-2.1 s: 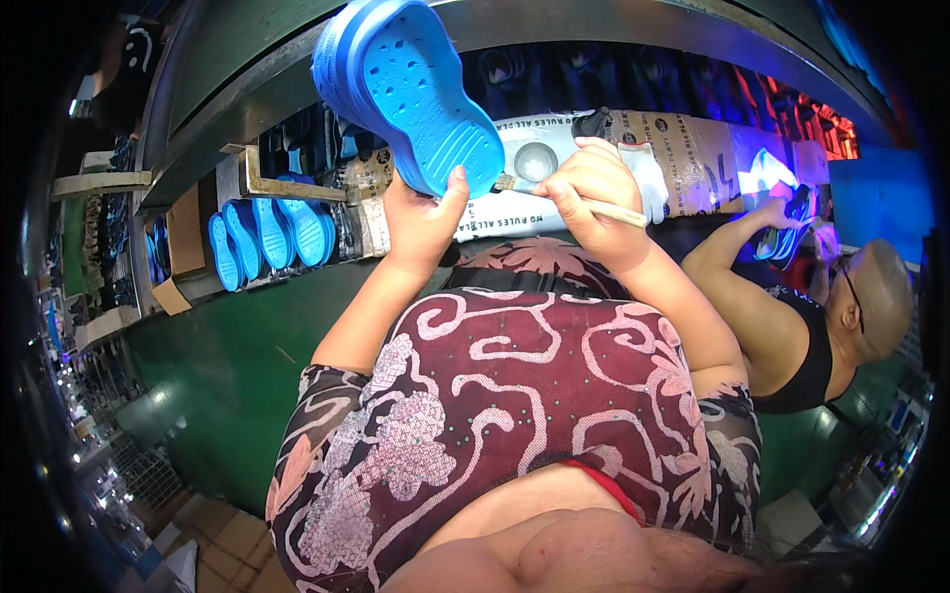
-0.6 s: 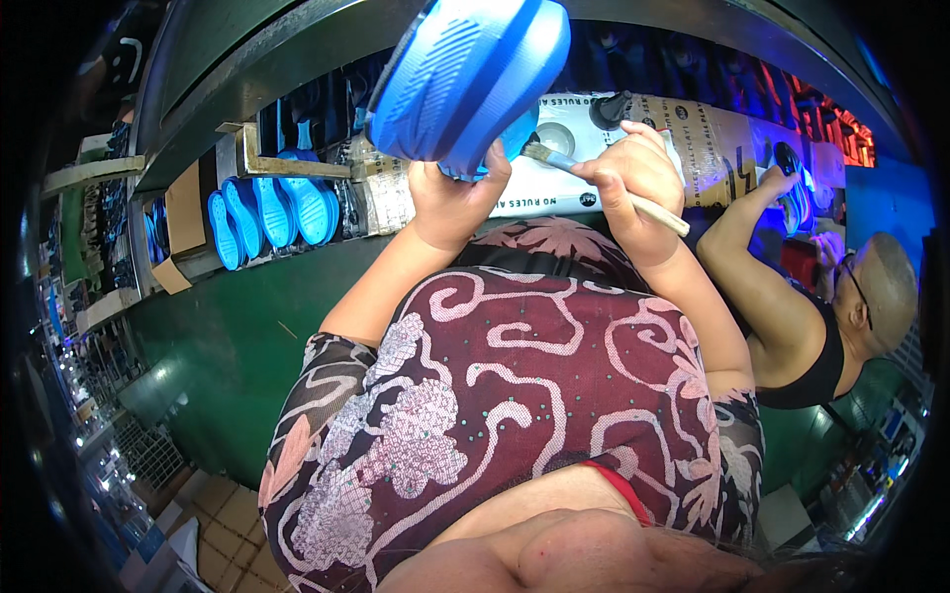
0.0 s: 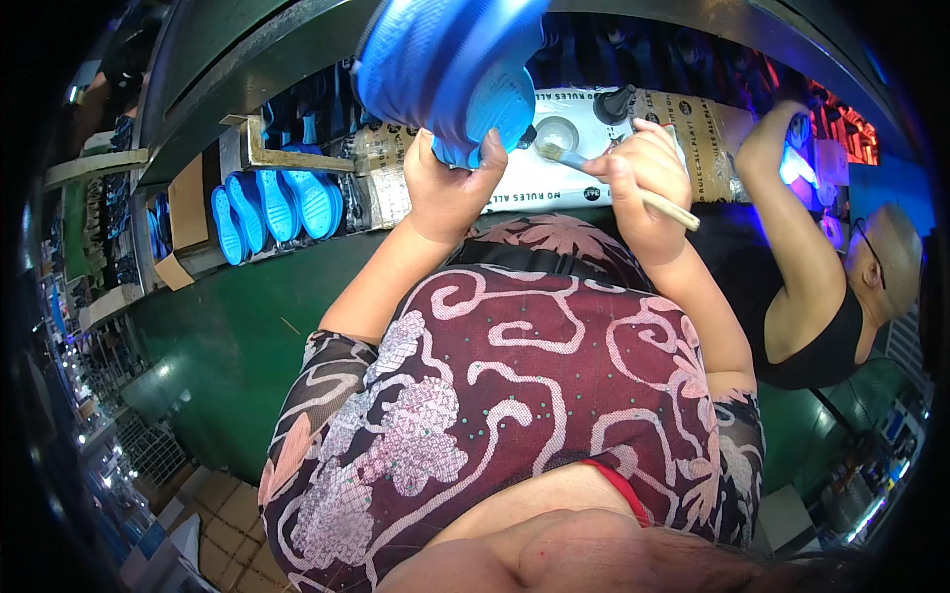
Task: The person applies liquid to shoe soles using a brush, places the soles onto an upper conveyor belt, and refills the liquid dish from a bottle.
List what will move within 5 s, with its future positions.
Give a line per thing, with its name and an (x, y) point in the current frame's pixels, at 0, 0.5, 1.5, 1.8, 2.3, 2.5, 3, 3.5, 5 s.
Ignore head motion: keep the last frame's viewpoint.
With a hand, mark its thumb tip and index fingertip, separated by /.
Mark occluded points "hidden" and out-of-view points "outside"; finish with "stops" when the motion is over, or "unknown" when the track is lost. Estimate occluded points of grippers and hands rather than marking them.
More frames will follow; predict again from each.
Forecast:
wooden-handled brush: (616, 184) (683, 221) (460, 163) (352, 199) (338, 197) (319, 196) (252, 220) (263, 218) (445, 175)
blue shoe sole: (453, 71) (645, 65) hidden hidden hidden hidden hidden hidden hidden
blue shoe sole: (279, 205) (279, 205) (279, 205) (288, 182) (307, 218) (283, 258) (216, 225) (228, 263) (323, 177)
blue shoe sole: (315, 200) (315, 200) (315, 200) (315, 200) (315, 203) (292, 197) (221, 219) (230, 241) (348, 168)
blue shoe sole: (248, 212) (248, 212) (248, 212) (248, 212) (248, 212) (248, 212) (248, 212) (248, 197) (392, 136)
left hand: (496, 133)/(473, 107) (622, 130)/(646, 98) (267, 234)/(267, 246) (263, 188)/(252, 197) (285, 241)/(279, 231) (254, 292)/(248, 273) (203, 245)/(200, 240) (223, 273)/(230, 269) (362, 261)/(366, 264)
right hand: (605, 161)/(600, 169) (688, 206)/(669, 213) (442, 160)/(437, 165) (337, 225)/(344, 196) (325, 217)/(333, 211) (304, 216)/(310, 207) (231, 235)/(249, 212) (250, 246)/(257, 203) (430, 187)/(436, 168)

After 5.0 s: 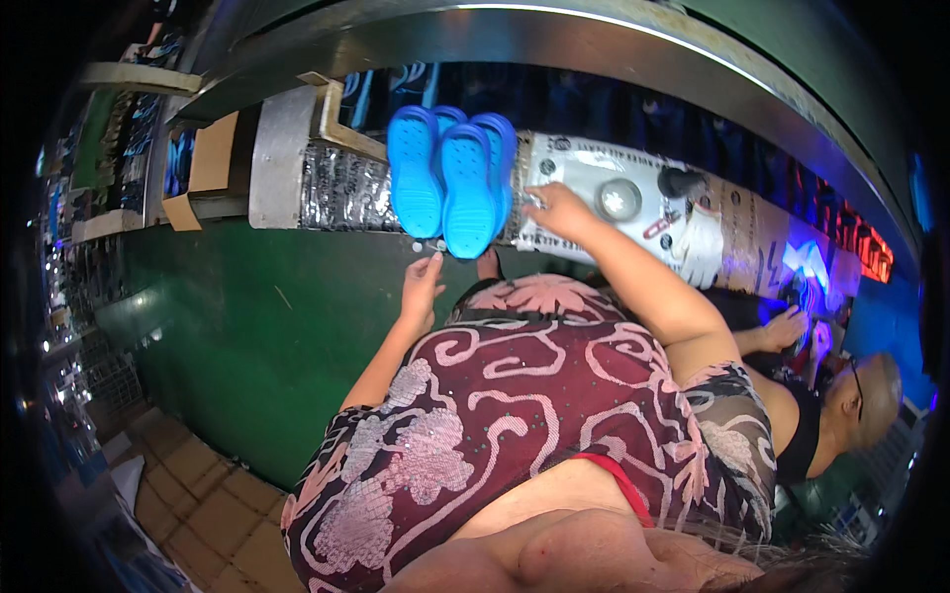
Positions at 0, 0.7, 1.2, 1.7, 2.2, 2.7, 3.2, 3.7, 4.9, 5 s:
wooden-handled brush: (536, 202) (640, 207) (639, 201) (675, 213) (680, 288) (681, 274) (663, 269) (660, 280) (736, 302) (737, 309)
blue shoe sole: (416, 170) (407, 209) (384, 234) (437, 141) (541, 106) (536, 113) (541, 119) (572, 154) (768, 164) (867, 145)
left hand: (438, 257)/(434, 260) (467, 271)/(457, 245) (450, 285)/(432, 263) (510, 224)/(494, 203) (581, 222)/(573, 177) (572, 217)/(556, 169) (569, 217)/(563, 180) (601, 233)/(603, 198) (785, 231)/(778, 189) (860, 153)/(852, 149)
right hand: (524, 209)/(528, 193) (630, 199)/(632, 202) (627, 195)/(629, 198) (682, 196)/(665, 200) (681, 282)/(672, 276) (677, 259)/(672, 267) (654, 261)/(654, 261) (645, 267)/(646, 270) (748, 288)/(731, 293) (756, 296)/(735, 297)

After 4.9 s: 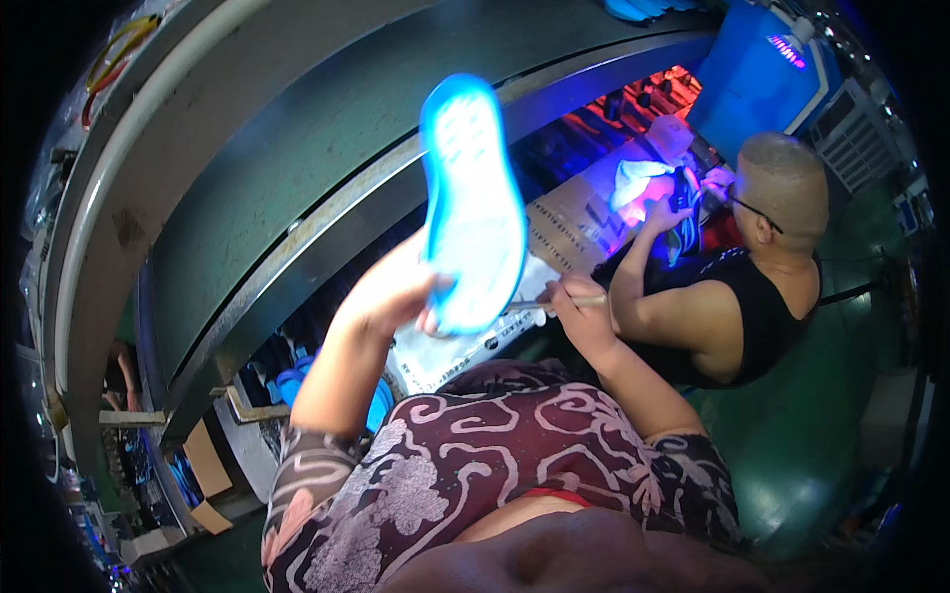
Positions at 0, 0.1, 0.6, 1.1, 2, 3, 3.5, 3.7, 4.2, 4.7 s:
wooden-handled brush: (557, 302) (564, 304) (557, 304) (479, 325) (461, 352) (458, 359) (464, 355) (452, 356) (506, 321) (555, 318)
blue shoe sole: (472, 208) (520, 77) hidden hidden hidden hidden hidden hidden hidden hidden
blue shoe sole: (294, 388) (294, 388) (294, 388) (321, 420) (328, 410) (329, 392) (326, 395) (340, 390) (309, 354) (497, 46)
left hand: (457, 274)/(475, 225) (491, 117)/(500, 114) (358, 328)/(346, 312) (325, 427)/(314, 425) (382, 382)/(351, 368) (384, 388)/(353, 367) (387, 389)/(364, 375) (391, 391)/(374, 375) (370, 375)/(333, 350) (440, 73)/(448, 84)
right hand: (552, 286)/(549, 300) (564, 283)/(557, 298) (559, 285)/(548, 300) (474, 307)/(470, 322) (449, 346)/(454, 353) (443, 362)/(452, 361) (449, 350)/(456, 355) (439, 351)/(445, 357) (488, 316)/(493, 325) (547, 301)/(547, 314)

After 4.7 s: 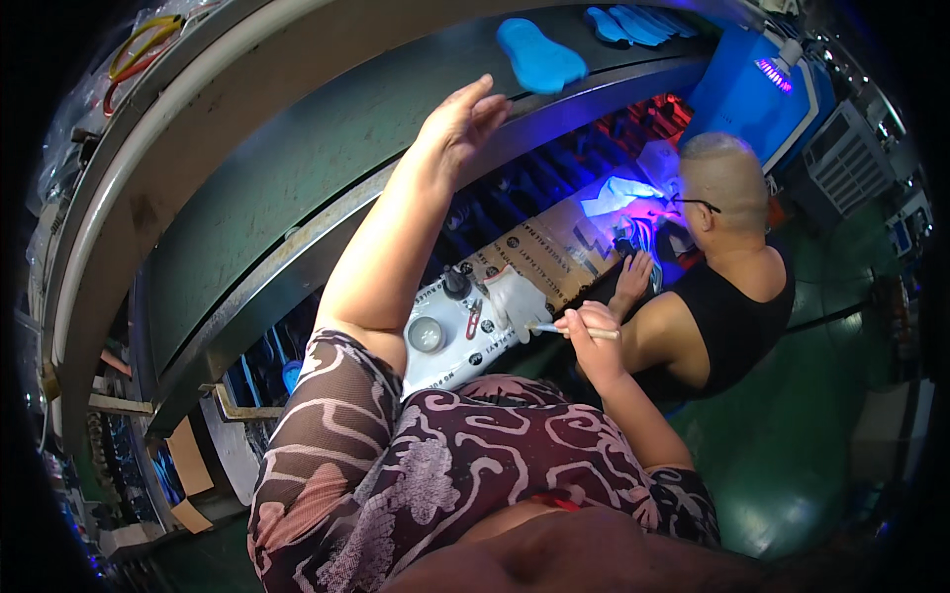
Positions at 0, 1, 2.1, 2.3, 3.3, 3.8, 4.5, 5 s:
wooden-handled brush: (573, 331) (499, 330) (474, 340) (458, 364) (442, 367) (439, 361) (527, 322) (554, 331)
blue shoe sole: hidden (344, 385) (314, 351) (319, 330) (321, 328) (332, 347) (380, 297) hidden
left hand: (483, 75)/(487, 88) (335, 408)/(315, 399) (368, 391)/(338, 372) (375, 381)/(343, 359) (371, 380)/(336, 362) (370, 383)/(343, 359) (396, 363)/(386, 310) (476, 154)/(491, 151)
right hand: (567, 312)/(565, 326) (489, 319)/(487, 334) (464, 324)/(464, 338) (443, 358)/(450, 363) (424, 372)/(433, 368) (419, 365)/(430, 365) (515, 306)/(514, 322) (555, 311)/(546, 327)

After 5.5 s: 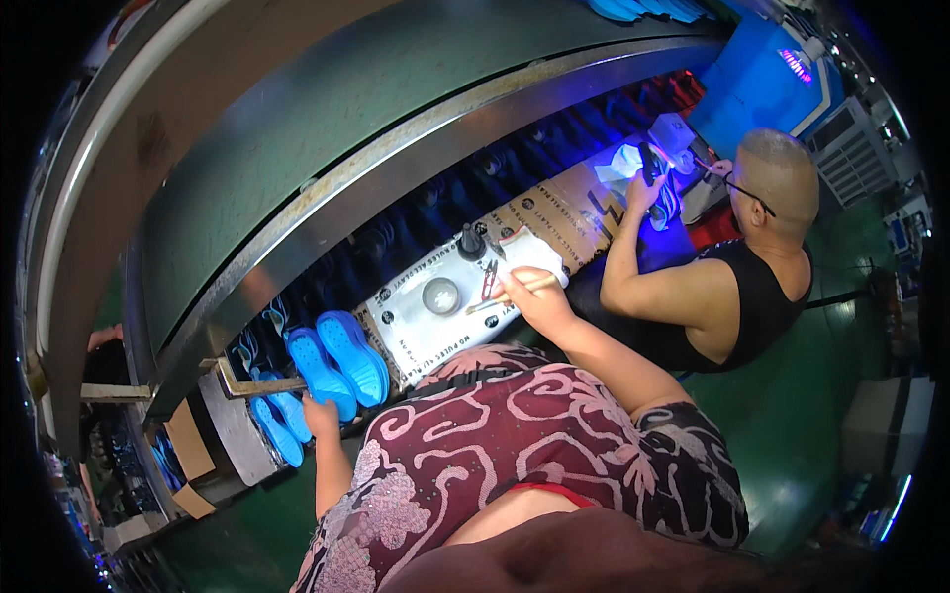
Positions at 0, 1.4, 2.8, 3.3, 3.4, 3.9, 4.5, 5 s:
wooden-handled brush: (512, 294) (461, 313) (441, 316) (550, 285) (552, 300) (549, 304) (509, 286) (454, 296)
blue shoe sole: (321, 374) (320, 303) (327, 305) (434, 230) (485, 153) hidden hidden hidden
blue shoe sole: (353, 356) (353, 356) (353, 356) (353, 356) (353, 356) (353, 356) (354, 358) (378, 349)
left hand: (324, 398)/(303, 389) (384, 343)/(354, 325) (380, 341)/(356, 326) (434, 295)/(438, 251) (478, 208)/(489, 186) (423, 243)/(421, 222) (355, 383)/(339, 380) (388, 371)/(375, 380)
right hand: (501, 279)/(497, 295) (443, 310)/(452, 315) (424, 312)/(436, 318) (539, 277)/(536, 292) (547, 281)/(542, 297) (544, 286)/(538, 300) (496, 276)/(496, 288) (442, 301)/(448, 299)

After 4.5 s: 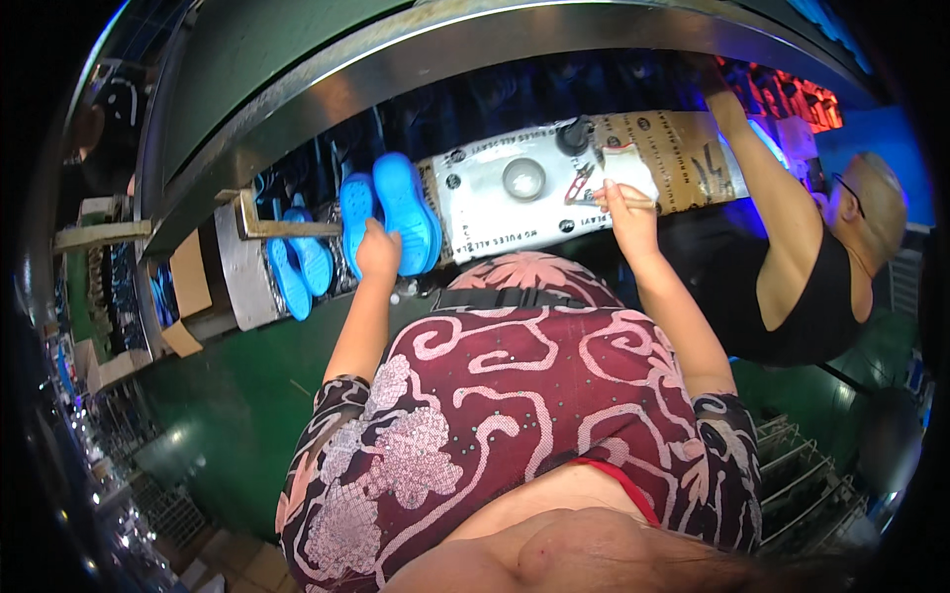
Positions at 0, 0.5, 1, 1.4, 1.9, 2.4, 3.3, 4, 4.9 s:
wooden-handled brush: (615, 202) (544, 181) (555, 176) (601, 182) (545, 234) (533, 227) (535, 247) (590, 232) (653, 223)
blue shoe sole: (405, 212) (438, 210) (425, 218) (347, 231) (351, 194) (358, 208) (355, 256) (312, 221) hidden
left hand: (394, 237)/(377, 230) (437, 234)/(416, 239) (418, 244)/(418, 238) (412, 261)/(385, 234) (447, 221)/(395, 184) (443, 225)/(394, 204) (437, 229)/(419, 206) (426, 225)/(389, 185) (456, 82)/(469, 74)
right hand: (607, 185)/(598, 196) (528, 181)/(535, 181) (543, 170)/(545, 176) (609, 158)/(587, 174) (530, 223)/(530, 232) (517, 216)/(524, 226) (510, 234)/(513, 242) (568, 214)/(573, 226) (650, 200)/(634, 212)

